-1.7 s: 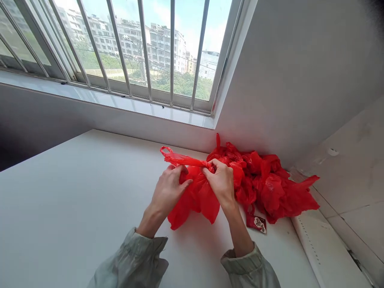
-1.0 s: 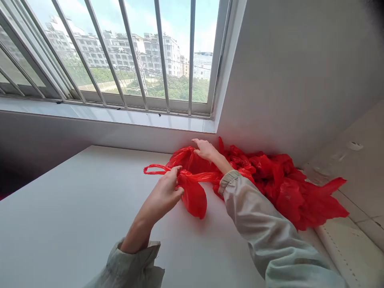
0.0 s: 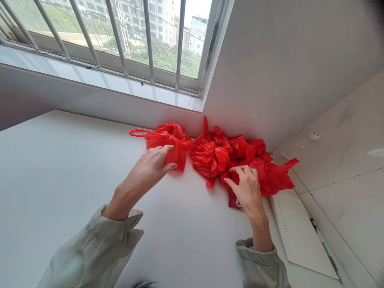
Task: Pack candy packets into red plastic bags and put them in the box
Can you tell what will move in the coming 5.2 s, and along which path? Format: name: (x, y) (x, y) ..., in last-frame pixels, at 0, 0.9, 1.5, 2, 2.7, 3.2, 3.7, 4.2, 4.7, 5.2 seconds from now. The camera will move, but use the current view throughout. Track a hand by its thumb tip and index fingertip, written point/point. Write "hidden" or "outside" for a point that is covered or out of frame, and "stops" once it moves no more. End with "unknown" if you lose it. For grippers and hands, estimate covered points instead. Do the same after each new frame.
open red plastic bag: (207, 162) (203, 188) (206, 207) (209, 193) (197, 199) (195, 208) (197, 203) (201, 200) (203, 199) (199, 194)
left hand: (175, 164)/(174, 149) (191, 190)/(193, 184) (197, 218)/(203, 209) (198, 193)/(194, 200) (193, 188)/(196, 188) (188, 204)/(188, 194) (191, 194)/(183, 194) (197, 190)/(198, 184) (209, 194)/(202, 197) (186, 189)/(187, 183)
right hand: (226, 176)/(229, 171) (213, 180)/(211, 182) (219, 195)/(213, 190) (235, 186)/(232, 166) (208, 195)/(212, 195) (203, 222)/(209, 213) (221, 203)/(222, 211) (218, 199)/(212, 198) (217, 195)/(217, 198) (225, 192)/(224, 195)

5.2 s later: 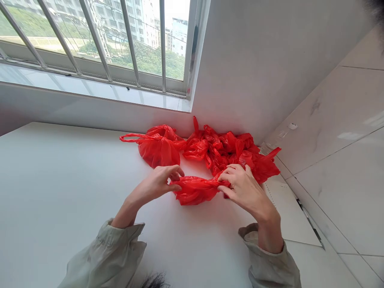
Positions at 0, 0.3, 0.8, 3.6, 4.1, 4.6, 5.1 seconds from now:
open red plastic bag: (196, 190) (198, 201) (198, 187) (201, 209) (201, 207) (205, 206) (210, 204)
left hand: (183, 186)/(183, 181) (206, 202)/(206, 198) (181, 176)/(176, 180) unknown
right hand: (219, 185)/(218, 187) (207, 196)/(210, 194) (224, 180)/(231, 189) (211, 229)/(203, 201) (232, 212)/(222, 191) (220, 238)/(204, 231) (206, 194)/(197, 194)

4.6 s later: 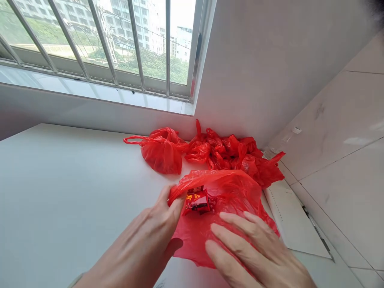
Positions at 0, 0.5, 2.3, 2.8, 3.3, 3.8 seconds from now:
open red plastic bag: (207, 210) (212, 208) (192, 187) stops
red and gold candy packet: (193, 196) hidden (231, 193) (209, 200) (204, 205) (209, 195)
right hand: (222, 244)/(206, 237) (208, 198)/(199, 198) (239, 200)/(221, 192) (241, 206)/(221, 177) (210, 206)/(212, 205) (212, 201)/(215, 185)

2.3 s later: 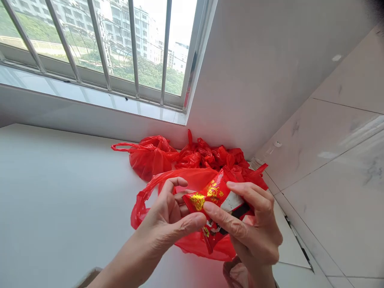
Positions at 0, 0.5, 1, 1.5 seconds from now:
red and gold candy packet: (216, 206) (195, 214) (191, 219) (197, 208)
left hand: (206, 208)/(191, 192) (191, 217)/(194, 200) (201, 211)/(186, 224) (191, 203)/(187, 198)
right hand: (224, 214)/(207, 206) (225, 220)/(209, 191) (197, 220)/(199, 219) (199, 215)/(203, 198)

